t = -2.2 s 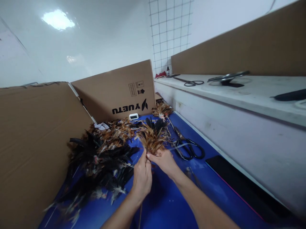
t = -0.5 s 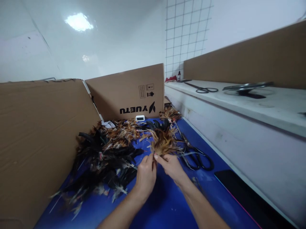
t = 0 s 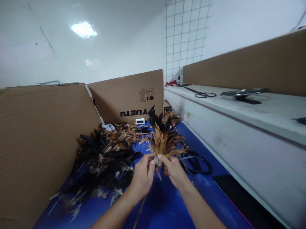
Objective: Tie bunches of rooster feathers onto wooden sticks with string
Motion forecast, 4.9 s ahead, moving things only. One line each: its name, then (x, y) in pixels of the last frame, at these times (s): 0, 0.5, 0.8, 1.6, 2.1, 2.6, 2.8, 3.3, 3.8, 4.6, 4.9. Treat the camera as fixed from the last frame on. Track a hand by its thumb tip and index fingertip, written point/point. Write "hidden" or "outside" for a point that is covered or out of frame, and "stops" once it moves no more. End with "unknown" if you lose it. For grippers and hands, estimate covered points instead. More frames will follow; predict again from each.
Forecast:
brown and black feather bunch on a wooden stick: (162, 144) (160, 146) (157, 146) (154, 153) (154, 157) (155, 156) (154, 156) stops
thin red string: hidden (151, 160) (149, 160) (152, 167) (154, 171) (155, 171) (154, 170) (153, 170) stops
left hand: (154, 162)/(157, 158) (148, 158)/(152, 161) (145, 157)/(147, 161) (151, 163)/(152, 168) (153, 167)/(154, 173) (154, 167)/(154, 172) (152, 168)/(152, 171) (153, 170)/(151, 170) (151, 168)/(151, 168) (152, 170)/(154, 170) (151, 170)/(154, 170)
right hand: (158, 154)/(162, 162) (158, 155)/(163, 162) (157, 156)/(162, 164) (151, 162)/(158, 170) (156, 170)/(160, 176) (160, 171)/(160, 175) (158, 169)/(158, 173) (156, 168)/(156, 174) stops

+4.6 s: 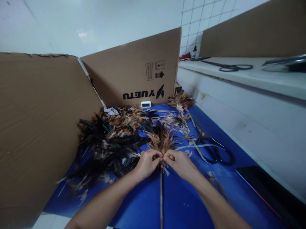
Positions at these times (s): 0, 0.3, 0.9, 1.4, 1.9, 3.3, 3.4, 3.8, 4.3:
right hand: (166, 157)/(165, 162) (166, 159)/(166, 163) (165, 158)/(166, 163) (165, 157)/(166, 162) (166, 156)/(166, 160) (165, 169)/(160, 171) (165, 166)/(161, 171) (167, 156)/(166, 158) (167, 151)/(168, 152)

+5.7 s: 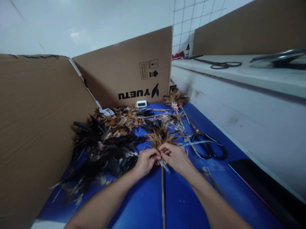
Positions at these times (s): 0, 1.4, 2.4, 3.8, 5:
left hand: (159, 157)/(161, 159) (161, 158)/(161, 160) (163, 160)/(162, 160) (162, 160)/(160, 160) (160, 157)/(155, 155)
right hand: (162, 153)/(159, 153) (162, 153)/(161, 152) (166, 159)/(165, 161) (166, 157)/(163, 160) (160, 156)/(157, 159)

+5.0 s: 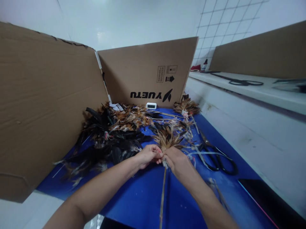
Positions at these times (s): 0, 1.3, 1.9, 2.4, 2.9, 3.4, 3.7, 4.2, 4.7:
left hand: (167, 155)/(161, 153) (164, 154)/(160, 154) (164, 155)/(161, 152) (165, 157)/(161, 154) (168, 157)/(163, 156) (167, 155)/(158, 151) (166, 155)/(158, 151) (163, 156)/(164, 154) (163, 154)/(167, 156)
right hand: (166, 155)/(162, 157) (163, 156)/(160, 158) (168, 153)/(164, 151) (167, 155)/(163, 156) (167, 157)/(165, 159) stops

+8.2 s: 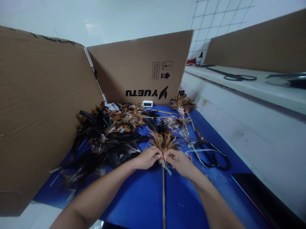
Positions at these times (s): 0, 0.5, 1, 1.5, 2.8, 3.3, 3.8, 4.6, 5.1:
thin red string: (163, 156) (162, 156) (162, 157) (163, 156) (163, 154) (164, 154) (164, 154) (164, 152) (166, 150)
right hand: (165, 157)/(165, 161) (165, 156)/(164, 160) (164, 157)/(164, 160) (165, 157)/(165, 160) (166, 154)/(166, 158) (167, 154)/(166, 157) (167, 153)/(166, 157) (170, 151)/(168, 155) (171, 149)/(169, 152)

